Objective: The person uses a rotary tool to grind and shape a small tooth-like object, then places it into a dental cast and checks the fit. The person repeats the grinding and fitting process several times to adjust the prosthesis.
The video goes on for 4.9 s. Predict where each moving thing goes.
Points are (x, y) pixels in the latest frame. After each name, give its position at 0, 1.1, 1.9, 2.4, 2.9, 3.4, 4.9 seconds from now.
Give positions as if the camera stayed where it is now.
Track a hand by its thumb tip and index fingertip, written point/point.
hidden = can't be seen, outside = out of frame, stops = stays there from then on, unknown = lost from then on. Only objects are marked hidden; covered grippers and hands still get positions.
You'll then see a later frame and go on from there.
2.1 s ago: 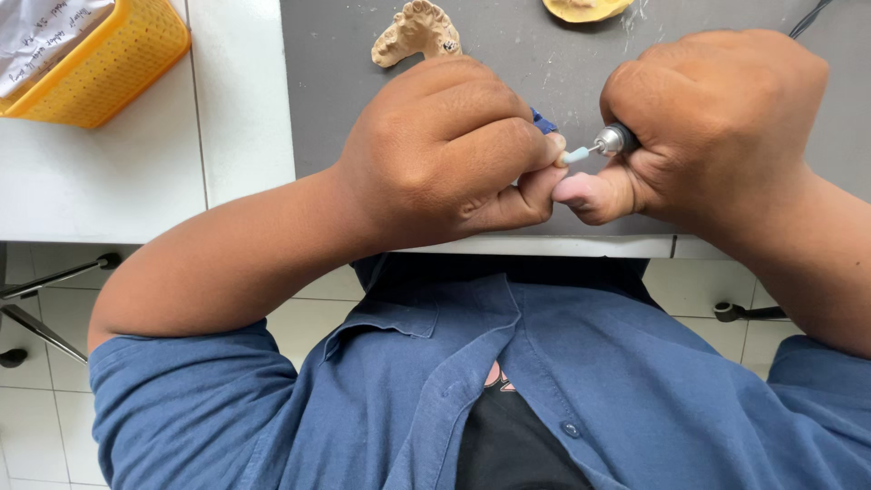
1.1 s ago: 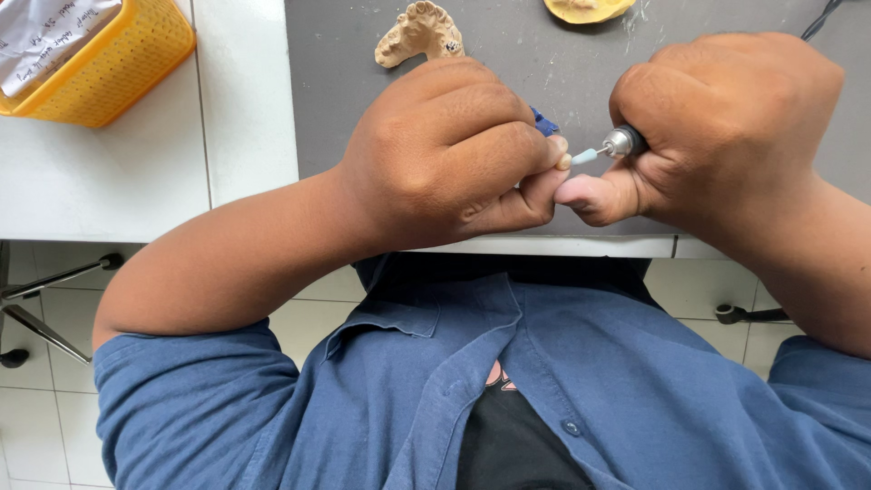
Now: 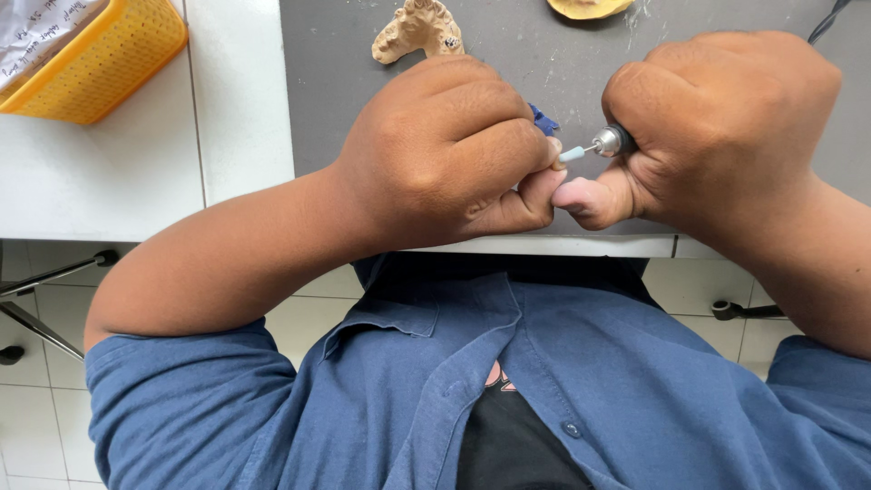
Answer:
right hand: (549, 203)/(659, 134) (548, 204)/(655, 136) (546, 200)/(668, 130) (544, 203)/(659, 135) (546, 200)/(666, 134) (544, 219)/(641, 137) (539, 203)/(642, 134)

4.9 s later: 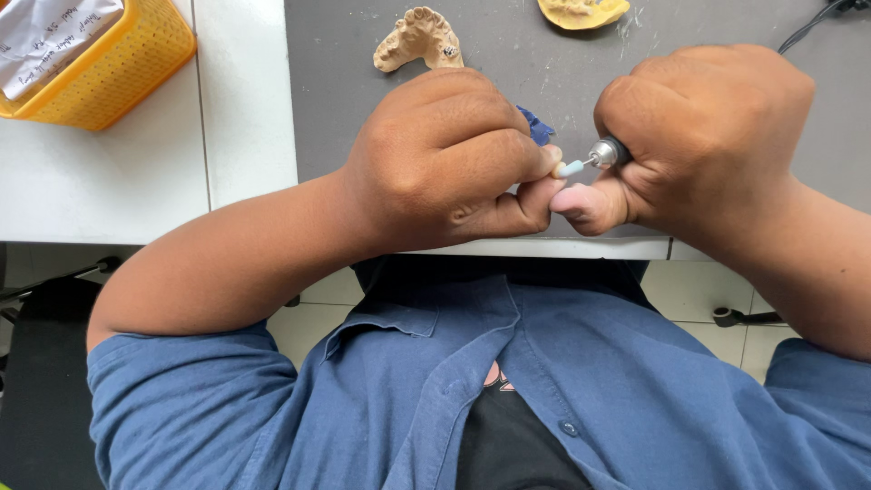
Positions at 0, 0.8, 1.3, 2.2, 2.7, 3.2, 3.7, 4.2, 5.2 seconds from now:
black rotary handpiece: (608, 152) (627, 140) (615, 137) (608, 140) (609, 138) (625, 155) (614, 160) (615, 151) (611, 140)
small tooth crown: (558, 170) (573, 162) (569, 164) (561, 155) (560, 151) (571, 190) (570, 186) (570, 180) (557, 163)
left hand: (544, 159)/(534, 162) (567, 172)/(551, 155) (560, 176)/(547, 158) (556, 168)/(537, 153) (537, 156)/(534, 147) (574, 179)/(549, 182) (569, 179)/(547, 177) (562, 170)/(546, 173) (541, 159)/(531, 162)
right hand: (537, 207)/(637, 141) (555, 203)/(652, 138) (541, 206)/(641, 137) (539, 184)/(651, 139) (537, 184)/(650, 136) (550, 222)/(636, 139) (545, 223)/(634, 144) (541, 210)/(632, 143) (538, 198)/(651, 135)

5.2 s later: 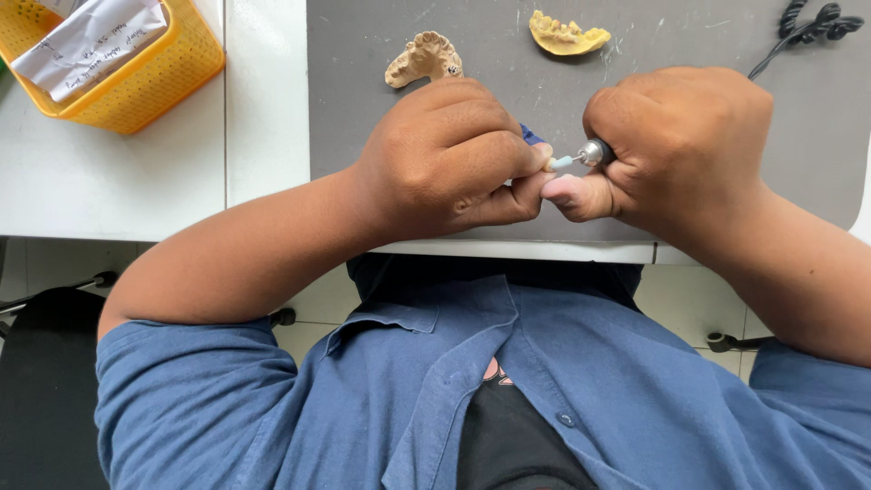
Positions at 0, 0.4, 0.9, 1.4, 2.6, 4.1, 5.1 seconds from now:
black rotary handpiece: (596, 152) (636, 116) (606, 66) (625, 128) stops
small tooth crown: (548, 165) (548, 151) (560, 154) (563, 166) (587, 39) (526, 62) hidden
yellow partial dental cast: (569, 35) (569, 35) (569, 35) (569, 35) (569, 35) (536, 68) outside
left hand: (535, 163)/(526, 162) (548, 161)/(524, 153) (544, 167)/(550, 154) (545, 177)/(555, 165) (495, 79)/(510, 42) (516, 69)/(522, 43) outside/(509, 7)
right hand: (533, 199)/(630, 149) (571, 160)/(649, 112) (588, 96)/(600, 57) (555, 174)/(568, 138) (592, 45)/(595, 29) (567, 65)/(545, 47) outside/(583, 2)

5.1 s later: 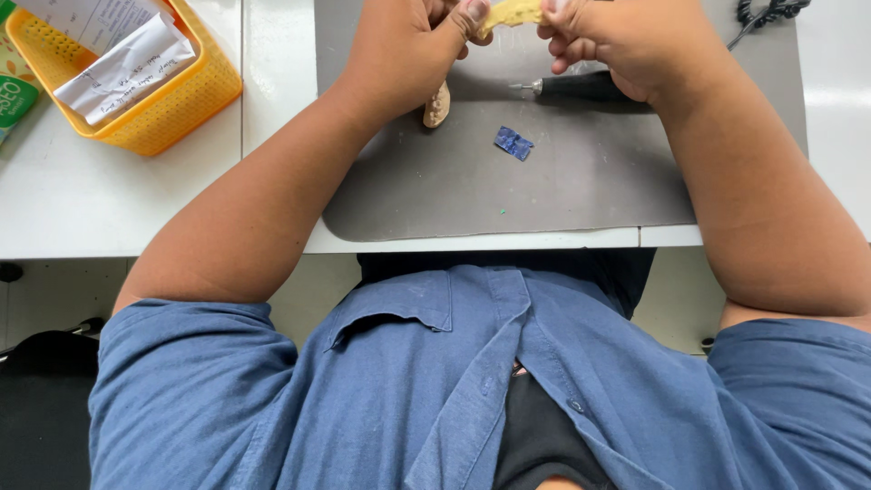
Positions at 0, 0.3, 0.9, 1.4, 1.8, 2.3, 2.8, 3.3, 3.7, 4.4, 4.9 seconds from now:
beige full-arch dental cast: (437, 105) (437, 105) (437, 105) (437, 105) (437, 105) (437, 105) (437, 105) (449, 90) (451, 75) (403, 12) (432, 2)
yellow partial dental cast: (513, 12) (516, 18) (540, 55) (545, 48) (552, 51) (558, 50) (553, 57) (542, 64) (547, 52) (542, 58) (546, 63)
left hand: outside/(484, 20) (484, 30)/(476, 15) (496, 61)/(493, 38) (489, 58)/(494, 35) (512, 70)/(513, 48) (520, 48)/(511, 23) (513, 42)/(507, 27) (424, 90)/(446, 56) (434, 65)/(440, 47) outside outside
right hand: (549, 8)/(546, 16) (560, 21)/(559, 6) (563, 65)/(541, 49) (563, 64)/(566, 34) (569, 56)/(582, 50) (568, 52)/(583, 29) (561, 55)/(572, 42) (577, 55)/(569, 52) (576, 58)/(563, 41) (576, 62)/(554, 47) (570, 68)/(551, 54)

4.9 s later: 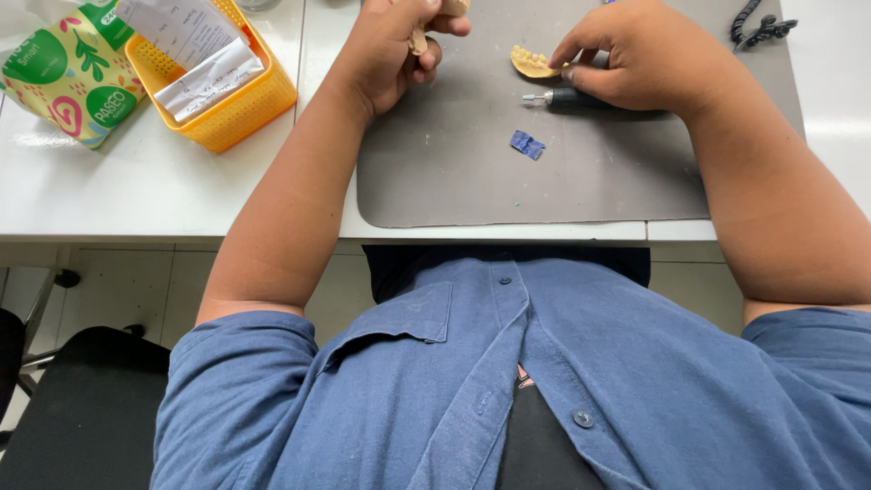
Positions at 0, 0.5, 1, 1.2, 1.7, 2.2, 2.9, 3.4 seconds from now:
beige full-arch dental cast: (435, 19) (458, 16) (450, 19) (463, 21) (495, 55) (498, 66) (502, 70) (503, 74)
yellow partial dental cast: (536, 64) (535, 35) stops
blue and red articulating paper: (527, 144) (527, 144) (532, 142) (544, 96) (552, 63) (531, 78) (530, 88) (534, 90)
left hand: (434, 2)/(449, 9) outside/(469, 9) outside/(490, 16) outside/(505, 14) (503, 72)/(525, 52) (505, 88)/(529, 73) (507, 104)/(538, 78) (507, 107)/(534, 80)
right hand: (573, 76)/(555, 64) (533, 159)/(518, 122) (541, 152)/(530, 139) (564, 102)/(557, 89) (580, 59)/(580, 48) (550, 78)/(552, 60) (550, 84)/(545, 66) (550, 82)/(548, 67)

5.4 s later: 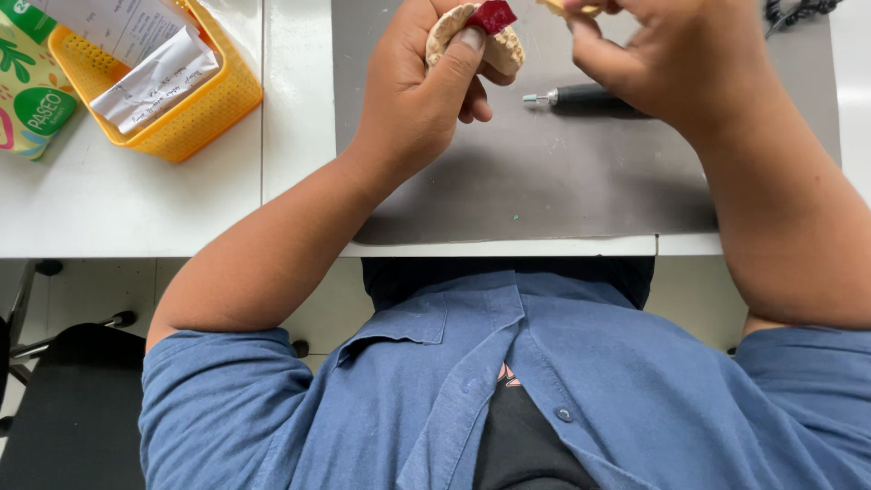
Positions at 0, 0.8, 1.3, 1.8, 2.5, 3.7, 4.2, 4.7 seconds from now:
beige full-arch dental cast: (475, 39) (506, 98) (508, 125) (502, 115) (534, 89) (517, 96) (506, 74) (499, 65)
yellow partial dental cast: hidden (517, 150) (528, 164) (528, 147) (541, 153) (561, 102) (545, 60) (613, 23)
blue and red articulating paper: (493, 16) (548, 131) (551, 147) (549, 124) (554, 159) (532, 127) (528, 76) (528, 86)
left hand: (471, 30)/(485, 19) (544, 138)/(530, 45) (540, 163)/(530, 79) (544, 153)/(515, 71) (488, 189)/(574, 117) (497, 145)/(534, 48) (507, 90)/(526, 7) (506, 105)/(512, 0)

